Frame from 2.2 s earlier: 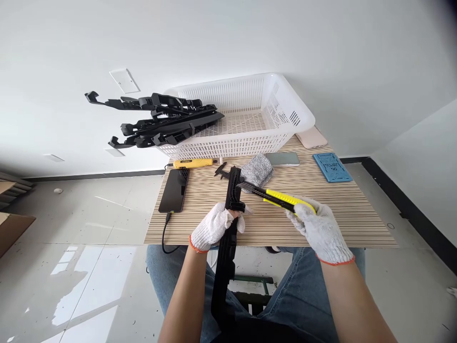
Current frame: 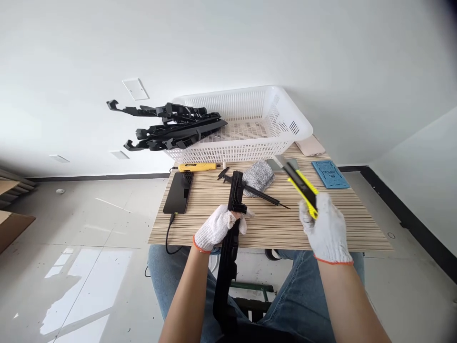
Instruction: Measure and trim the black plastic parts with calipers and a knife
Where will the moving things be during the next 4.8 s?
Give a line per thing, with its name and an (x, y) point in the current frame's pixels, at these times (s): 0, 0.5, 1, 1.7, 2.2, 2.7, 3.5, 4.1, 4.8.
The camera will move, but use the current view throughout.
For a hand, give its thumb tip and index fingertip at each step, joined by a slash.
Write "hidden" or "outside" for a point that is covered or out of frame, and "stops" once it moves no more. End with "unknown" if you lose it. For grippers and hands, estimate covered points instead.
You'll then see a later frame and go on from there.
yellow utility knife: (301, 184) (301, 197) (295, 186) stops
gray and white sanding block: (280, 165) (280, 165) (280, 165) (275, 166) (284, 160) (220, 187) (227, 191) (240, 211) (242, 182)
left hand: (239, 210)/(255, 222) (238, 210)/(253, 222) (237, 208)/(252, 221) (238, 207)/(249, 224) (239, 206)/(250, 219) (237, 207)/(243, 224) stops
right hand: (309, 190)/(308, 197) (306, 202)/(302, 190) (290, 171)/(281, 171) (275, 172)/(278, 163) (299, 147)/(286, 170) (237, 170)/(242, 188) (237, 179)/(244, 192) (249, 185)/(261, 193) (241, 179)/(256, 183)

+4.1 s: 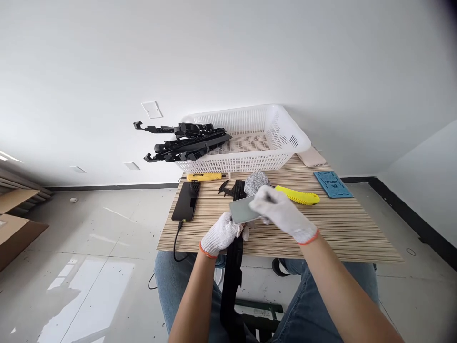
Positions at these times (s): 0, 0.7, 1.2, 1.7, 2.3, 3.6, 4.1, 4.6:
long black plastic part: (235, 248) (233, 251) (233, 249) (235, 250) (236, 224) (235, 204) (241, 210) (242, 208)
gray and white sanding block: (246, 210) (249, 185) (256, 181) (235, 199) (242, 176) hidden (248, 188) (246, 191)
left hand: (251, 218)/(246, 231) (250, 219)/(247, 232) (248, 220)/(250, 231) (242, 216)/(239, 234) (253, 232)/(250, 235) (242, 210)/(241, 231) (248, 211)/(246, 230) (250, 210)/(249, 227)
right hand: (253, 193)/(265, 201) (246, 188)/(260, 192) (253, 183)/(265, 186) (243, 217)/(237, 203) (250, 187)/(238, 181) unknown

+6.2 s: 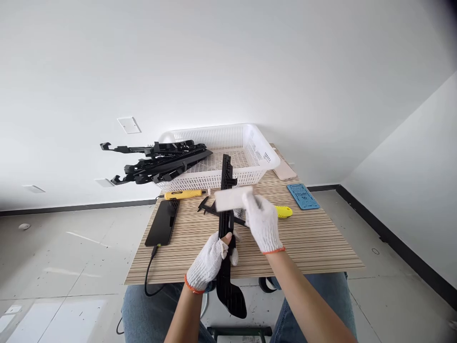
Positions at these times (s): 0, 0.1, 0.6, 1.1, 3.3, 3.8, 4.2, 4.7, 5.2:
long black plastic part: (226, 223) (225, 222) (226, 221) (226, 225) (223, 223) (214, 220) (217, 220) (221, 207) (220, 206)
gray and white sanding block: (233, 199) (222, 204) (240, 202) (218, 220) hidden (237, 193) (258, 177) (238, 172) (222, 207)
right hand: (240, 193)/(244, 212) (233, 200)/(239, 213) (252, 198)/(245, 194) (239, 218)/(220, 209) unknown

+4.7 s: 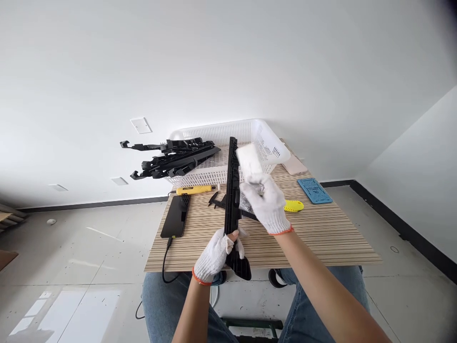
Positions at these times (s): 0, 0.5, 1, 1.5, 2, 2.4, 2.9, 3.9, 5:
gray and white sanding block: (250, 165) (234, 200) (228, 206) (234, 186) (233, 187) (232, 189) (233, 187) (232, 191) (223, 207)
left hand: (239, 227)/(246, 238) (235, 223)/(245, 240) stops
right hand: (242, 183)/(250, 184) (241, 184)/(251, 191) (235, 191)/(248, 194) (238, 190)/(246, 192) unknown

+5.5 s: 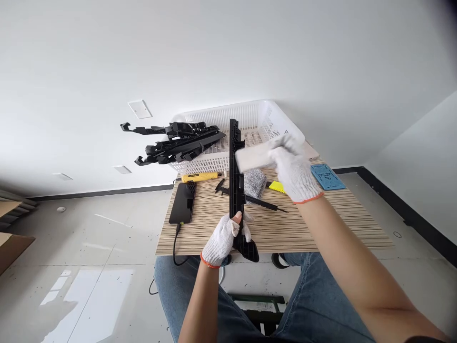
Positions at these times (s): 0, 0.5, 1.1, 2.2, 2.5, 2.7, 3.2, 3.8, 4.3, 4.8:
long black plastic part: (236, 184) (234, 183) (231, 182) (232, 179) (231, 179) (231, 178) (232, 179) (232, 180) (223, 172) (224, 168)
gray and white sanding block: (256, 156) (256, 178) (246, 179) (248, 173) (251, 175) (253, 176) (258, 179) (258, 176) (263, 194) (241, 205)
left hand: (243, 209)/(254, 221) (241, 209)/(250, 221) (231, 204)/(248, 220) (232, 202)/(248, 218) (232, 203)/(247, 218) (232, 203)/(245, 221) (235, 204)/(244, 223) (234, 215)/(246, 217) (245, 212)/(245, 223) (250, 223)/(245, 216)
right hand: (262, 156)/(260, 157) (267, 176)/(264, 174) (232, 181)/(233, 185) (233, 175)/(234, 180) unknown

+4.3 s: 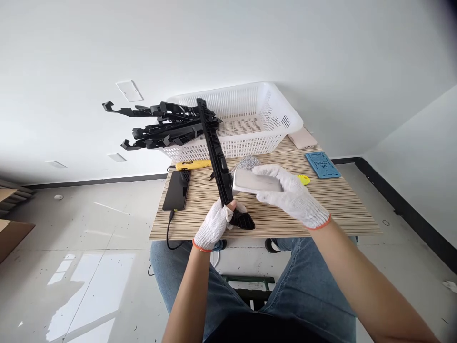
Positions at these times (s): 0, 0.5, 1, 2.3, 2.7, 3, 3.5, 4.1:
long black plastic part: (217, 159) (218, 155) (228, 148) (215, 152) (225, 148) (230, 147) (231, 151) (231, 152)
gray and white sanding block: (256, 182) (234, 193) (230, 184) hidden (212, 188) (217, 188) stops
left hand: (237, 199)/(237, 210) (242, 210)/(238, 204) (244, 208)/(238, 192) (233, 201)/(224, 205) (234, 208)/(227, 208) (234, 210)/(229, 213) stops
right hand: (253, 194)/(251, 173) (235, 201)/(227, 190) (231, 191)/(228, 183) unknown

